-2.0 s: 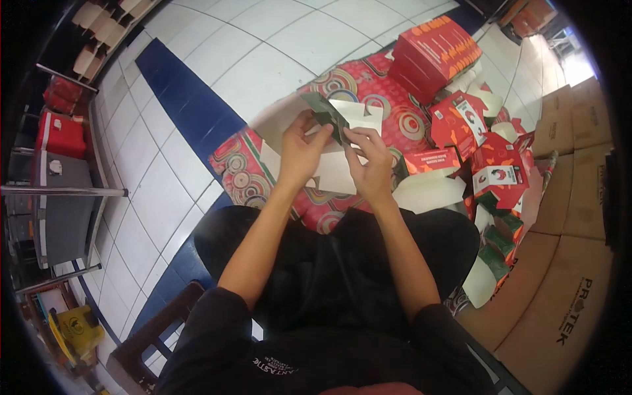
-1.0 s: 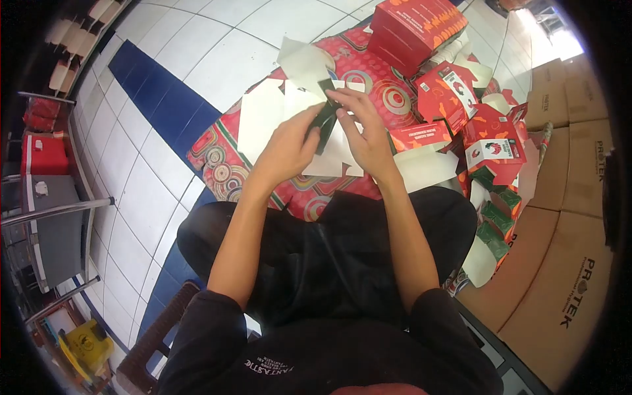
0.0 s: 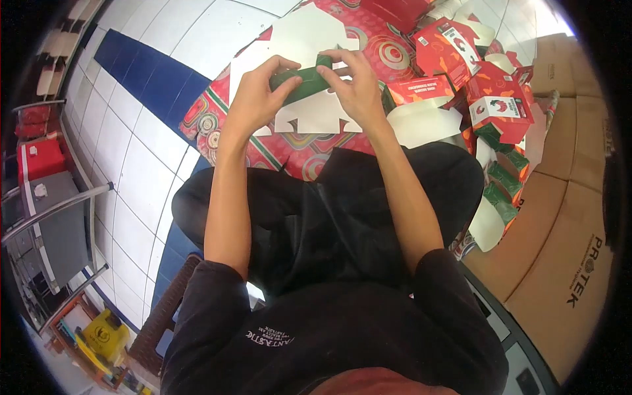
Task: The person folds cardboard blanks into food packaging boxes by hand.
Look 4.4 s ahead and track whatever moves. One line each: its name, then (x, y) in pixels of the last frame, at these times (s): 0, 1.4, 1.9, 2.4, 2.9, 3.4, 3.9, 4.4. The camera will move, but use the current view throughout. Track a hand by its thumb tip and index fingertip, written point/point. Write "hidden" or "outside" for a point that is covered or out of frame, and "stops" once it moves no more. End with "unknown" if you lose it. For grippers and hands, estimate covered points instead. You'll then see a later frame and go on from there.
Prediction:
red and green cardboard food box: (306, 64) (314, 66) (306, 71) (482, 84) (488, 115) stops
red and green cardboard food box: (308, 111) (308, 111) (308, 111) (308, 111) (314, 85) (324, 80) (342, 61) (327, 65)
left hand: (299, 80)/(296, 68) (295, 70)/(289, 71) (290, 65)/(286, 66) (305, 85)/(287, 57) (320, 133)/(331, 99) (324, 102)/(317, 102) (304, 59)/(301, 59) (292, 51)/(293, 44)
right hand: (322, 69)/(323, 52) (321, 73)/(326, 61) (297, 107)/(304, 67) (476, 55)/(451, 36) (463, 74)/(440, 42) (449, 77)/(430, 42) (354, 53)/(362, 31) (343, 66)/(365, 36)

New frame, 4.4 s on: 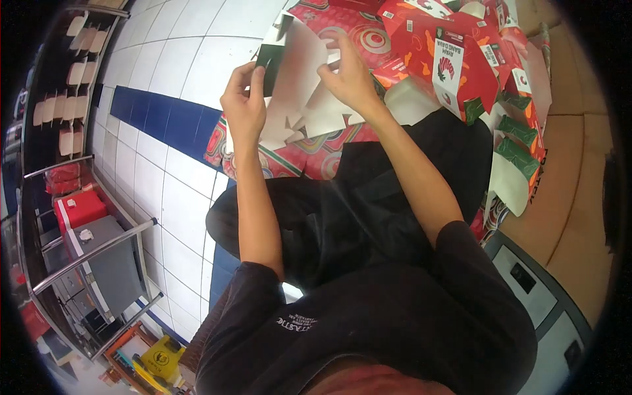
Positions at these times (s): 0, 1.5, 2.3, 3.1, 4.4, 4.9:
red and green cardboard food box: (286, 74) (258, 87) (232, 61) (220, 91) (225, 102) (232, 99)
left hand: (264, 70)/(264, 64) (273, 104)/(276, 98) (262, 75)/(253, 70) (272, 73)/(254, 56) (269, 77)/(243, 64) (279, 74)/(268, 67)
right hand: (316, 67)/(325, 34) (297, 95)/(296, 86) (287, 90)/(289, 66) (289, 90)/(285, 78) (297, 86)/(276, 65) (299, 72)/(297, 55)

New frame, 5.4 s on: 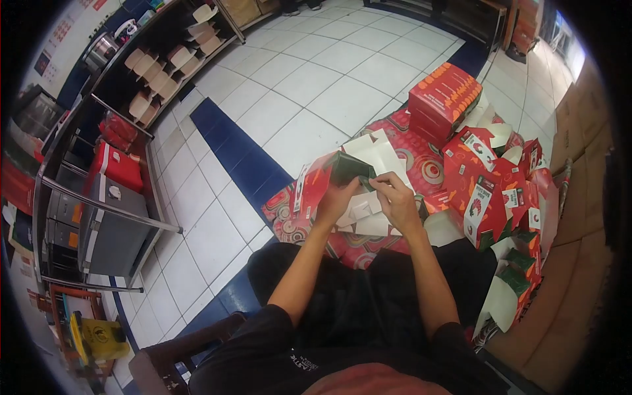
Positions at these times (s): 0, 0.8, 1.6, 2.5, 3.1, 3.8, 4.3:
red and green cardboard food box: (334, 180) (328, 180) (365, 174) (365, 175) (362, 177) (356, 180) (500, 133)
left hand: (361, 179)/(353, 165) (376, 192)/(371, 176) (364, 200)/(371, 182) (360, 190)/(360, 184) (358, 190)/(359, 183) (354, 182)/(356, 182) (364, 197)/(343, 161)
right hand: (379, 192)/(372, 181) (380, 185)/(379, 174) (389, 180)/(385, 174) (379, 187)/(384, 173) (376, 189)/(376, 180) (359, 207)/(362, 179) (487, 171)/(464, 146)

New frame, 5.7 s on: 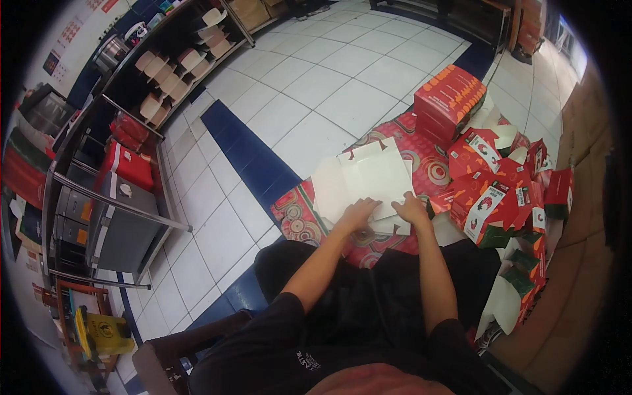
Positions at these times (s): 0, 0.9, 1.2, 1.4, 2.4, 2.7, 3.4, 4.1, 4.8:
red and green cardboard food box: (363, 183) (356, 182) (353, 182) (351, 181) (351, 176) (352, 183) (353, 184) (355, 161) (347, 174)
left hand: (368, 237)/(381, 202) (385, 219)/(382, 199) (381, 203)/(380, 196) (373, 199)/(372, 191) (355, 187)/(353, 180) (360, 192)/(361, 186) (362, 195)/(363, 190) (370, 177)/(364, 171) (369, 174)/(363, 164)
right hand: (392, 204)/(407, 194) (403, 186)/(401, 182) (398, 184)/(398, 183) (400, 181)/(401, 172) (379, 203)/(379, 197) (378, 195)/(381, 188) (380, 193)/(381, 187) (370, 191)/(383, 170) (381, 189)/(379, 180)

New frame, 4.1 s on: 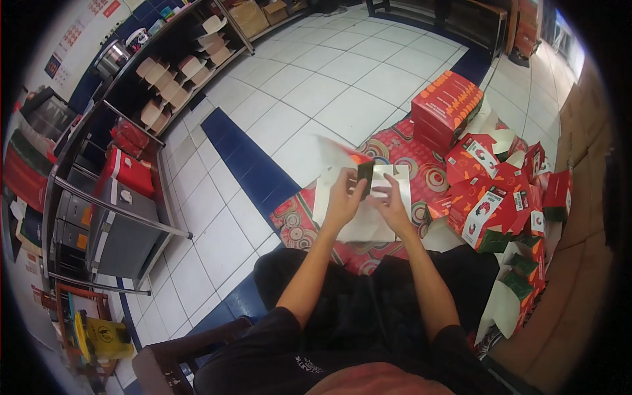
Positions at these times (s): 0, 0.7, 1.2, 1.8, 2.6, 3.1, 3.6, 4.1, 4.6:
red and green cardboard food box: (351, 170) (343, 183) (344, 184) (335, 183) (343, 184) (351, 173) (331, 182) (336, 177) (337, 177)
left hand: (367, 185)/(361, 179) (366, 182)/(360, 172) (366, 184)/(362, 178) (353, 180)/(349, 174) (367, 186)/(354, 167) (357, 180)/(351, 175) (363, 182)/(359, 174) (361, 183)/(357, 172) (367, 185)/(362, 170)
right hand: (367, 199)/(380, 178) (378, 197)/(376, 187) (380, 199)/(378, 192) (366, 218)/(372, 187) (383, 198)/(381, 180) (375, 193)/(381, 184) (385, 187)/(388, 181) (373, 200)/(371, 190) (376, 199)/(374, 190)

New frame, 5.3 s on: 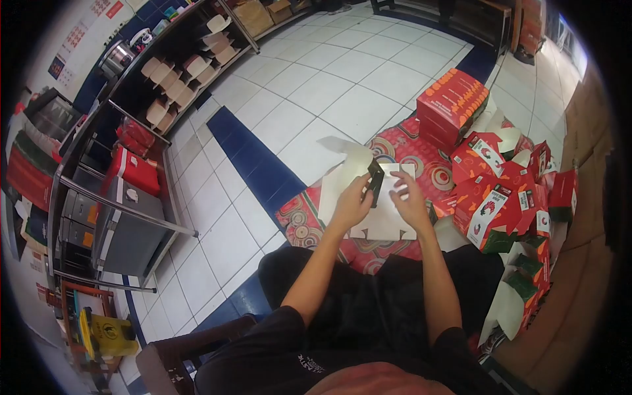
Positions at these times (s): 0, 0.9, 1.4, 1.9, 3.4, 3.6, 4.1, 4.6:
red and green cardboard food box: (357, 174) (374, 180) (379, 181) (375, 181) (368, 184) (365, 185) (363, 183) (397, 169)
left hand: (371, 192)/(371, 173) (367, 191)/(366, 187) (369, 193)/(368, 187) (364, 192)/(363, 189) (364, 195)/(364, 191) (364, 195)/(364, 190) (362, 187)/(363, 185) (343, 172)/(342, 162)
right hand: (392, 192)/(393, 173) (391, 189)/(386, 178) (389, 190)/(393, 177) (381, 194)/(386, 182) (381, 193)/(378, 188) (378, 197)/(377, 190) (364, 208)/(371, 182) (425, 164)/(439, 154)

